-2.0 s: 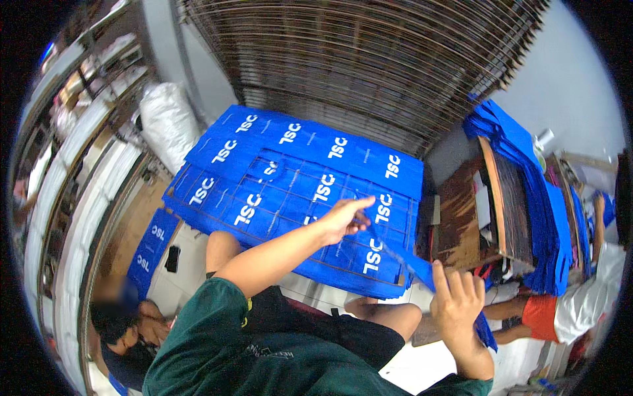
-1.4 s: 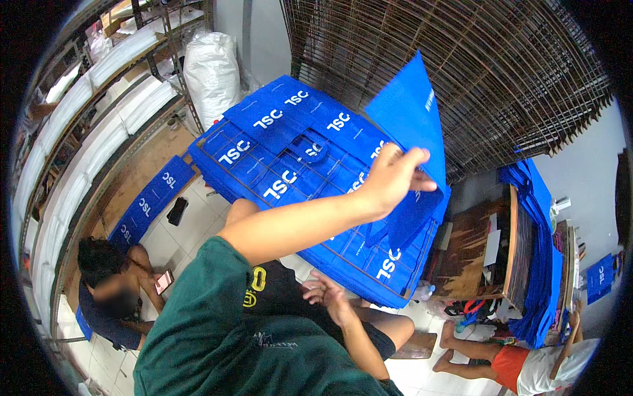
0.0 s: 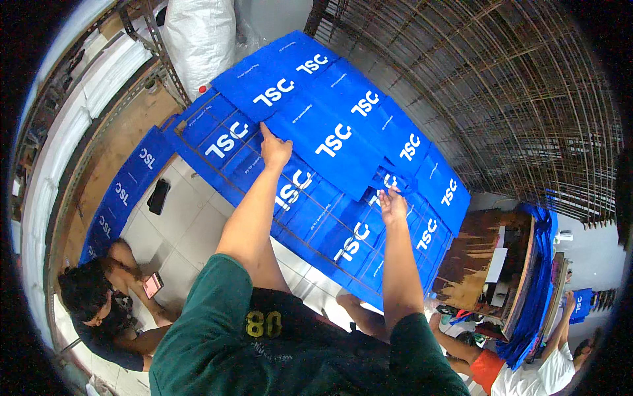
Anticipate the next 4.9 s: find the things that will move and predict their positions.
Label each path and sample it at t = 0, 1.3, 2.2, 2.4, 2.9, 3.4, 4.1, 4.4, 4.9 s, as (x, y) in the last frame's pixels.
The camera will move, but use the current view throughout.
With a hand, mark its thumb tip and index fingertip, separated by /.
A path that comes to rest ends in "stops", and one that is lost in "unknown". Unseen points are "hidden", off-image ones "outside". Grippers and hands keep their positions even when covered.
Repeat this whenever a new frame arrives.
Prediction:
blue tote bag with white logo: hidden hidden hidden hidden hidden (551, 308) (544, 300) (544, 322) (503, 345)
left hand: (289, 143)/(260, 126) (283, 141)/(258, 123) (282, 142)/(257, 123) (282, 143)/(256, 123) (274, 140)/(253, 118) (282, 138)/(252, 115) (297, 208)/(290, 178) (411, 260)/(417, 228) (490, 271)/(471, 270)
right hand: (389, 190)/(393, 188) (379, 198)/(387, 199) (380, 200)/(389, 204) (381, 201)/(391, 207) (417, 234)/(420, 233) (527, 337)/(529, 338) (532, 332)/(537, 329) (550, 343)/(554, 341) (510, 376)/(521, 373)

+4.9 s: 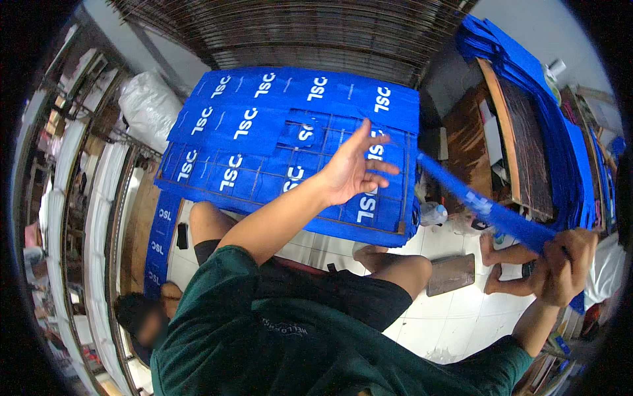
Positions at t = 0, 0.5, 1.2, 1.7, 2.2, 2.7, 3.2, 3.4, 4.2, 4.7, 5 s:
blue tote bag with white logo: (480, 205) (382, 218) (302, 100) (300, 128) stops
left hand: (357, 118)/(383, 140) (282, 168)/(293, 182) (256, 131)/(256, 125) (259, 151)/(257, 144) (256, 151)/(254, 144) (257, 150)/(253, 143) (252, 151)/(245, 141) (251, 149)/(242, 139) (260, 189)/(255, 171) (266, 236)/(263, 219) (279, 236)/(276, 219)
right hand: (537, 260)/(554, 245) (426, 199)/(417, 188) (355, 147)/(348, 136) (342, 166)/(340, 159) (338, 169)/(335, 162) (336, 169)/(334, 162) (334, 170)/(334, 157) (340, 175)/(344, 163) (445, 191)/(451, 185) (595, 203)/(596, 215) (606, 231)/(588, 203)

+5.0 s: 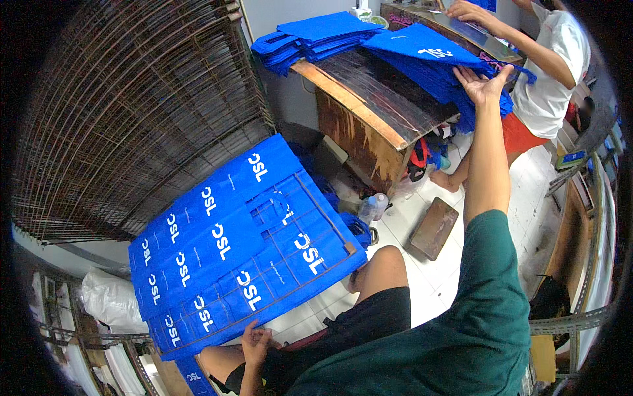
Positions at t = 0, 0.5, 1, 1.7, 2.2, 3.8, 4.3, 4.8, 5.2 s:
blue tote bag with white logo: (429, 50) (423, 56) (312, 264) (275, 204) (277, 205) (269, 210) stops
left hand: (269, 333)/(258, 322) (315, 298)/(317, 287) (253, 307)/(276, 291) (254, 244)/(241, 236) (254, 248)/(246, 242) (252, 258)/(238, 250) (317, 341)/(309, 328) (313, 337)/(304, 322) (311, 336)/(302, 321)
right hand: (510, 67)/(476, 67) (464, 62)/(463, 50) (379, 225)/(365, 190) (326, 190)/(330, 182) (336, 192)/(338, 184) (340, 202)/(344, 195) (380, 254)/(388, 247) (376, 253)/(383, 247) (372, 253)/(379, 247)

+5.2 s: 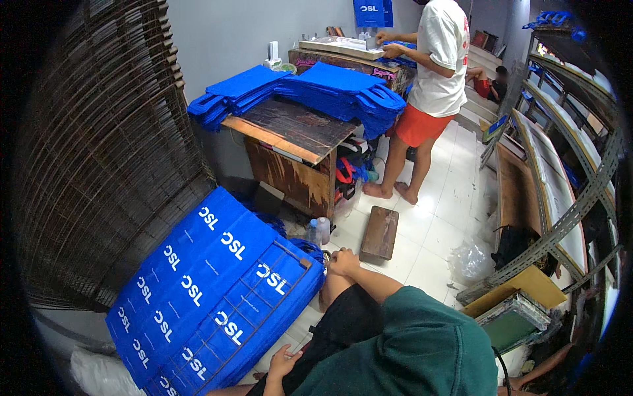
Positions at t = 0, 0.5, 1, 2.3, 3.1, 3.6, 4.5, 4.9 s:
blue tote bag with white logo: hidden hidden hidden hidden hidden (325, 75) (282, 124) (235, 314)
left hand: (302, 354)/(289, 346) (302, 354)/(288, 346) (303, 354)/(288, 345) (306, 353)/(291, 345) (302, 355)/(289, 350) (297, 361)/(282, 356) (271, 260)/(276, 251) (197, 293)/(215, 288)
right hand: (329, 264)/(334, 258) (333, 261)/(335, 257) (329, 263)/(335, 257) (332, 263)/(336, 257) (329, 165)/(329, 161) (356, 82)/(364, 74) (315, 128)/(301, 117) (262, 299)/(240, 303)

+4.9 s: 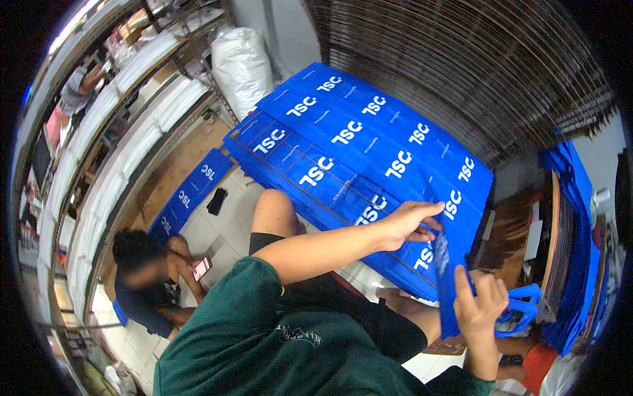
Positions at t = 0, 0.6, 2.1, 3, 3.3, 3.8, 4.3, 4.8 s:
blue tote bag with white logo: (447, 262) (348, 86) (264, 137) stops
left hand: (444, 202)/(442, 215) (329, 76)/(322, 60) (258, 158)/(238, 153) (270, 169)/(252, 156) (362, 286)/(371, 258) (347, 294)/(350, 280) (347, 285)/(345, 274) (341, 284)/(339, 272)
right hand: (462, 288)/(462, 270) (402, 195)/(402, 162) (327, 187)/(323, 176) (449, 287)/(457, 278) (447, 312)/(448, 313) (442, 313)/(446, 316) (549, 300)/(552, 301) (584, 302)/(591, 305)

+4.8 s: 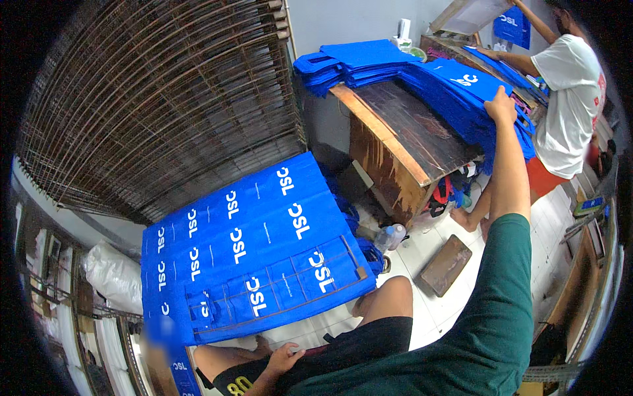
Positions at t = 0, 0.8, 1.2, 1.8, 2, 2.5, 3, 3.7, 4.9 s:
blue tote bag with white logo: (461, 78) (409, 107) (200, 341) (158, 298) (180, 307) (196, 312) stops
left hand: (303, 352)/(296, 346) (255, 232)/(269, 220) (216, 274)/(248, 270) (146, 304)/(142, 300) (180, 325)/(174, 324) (197, 330)/(187, 334) (198, 329)/(188, 332) (195, 334)/(191, 336) (202, 340)/(185, 334)
right hand: (490, 103)/(500, 92) (478, 107)/(446, 81) (292, 318)/(258, 325) (272, 285)/(252, 278) (265, 293)/(254, 289) (267, 298)/(257, 292) (268, 300)/(258, 294) (269, 306)/(259, 299) (472, 140)/(488, 133)

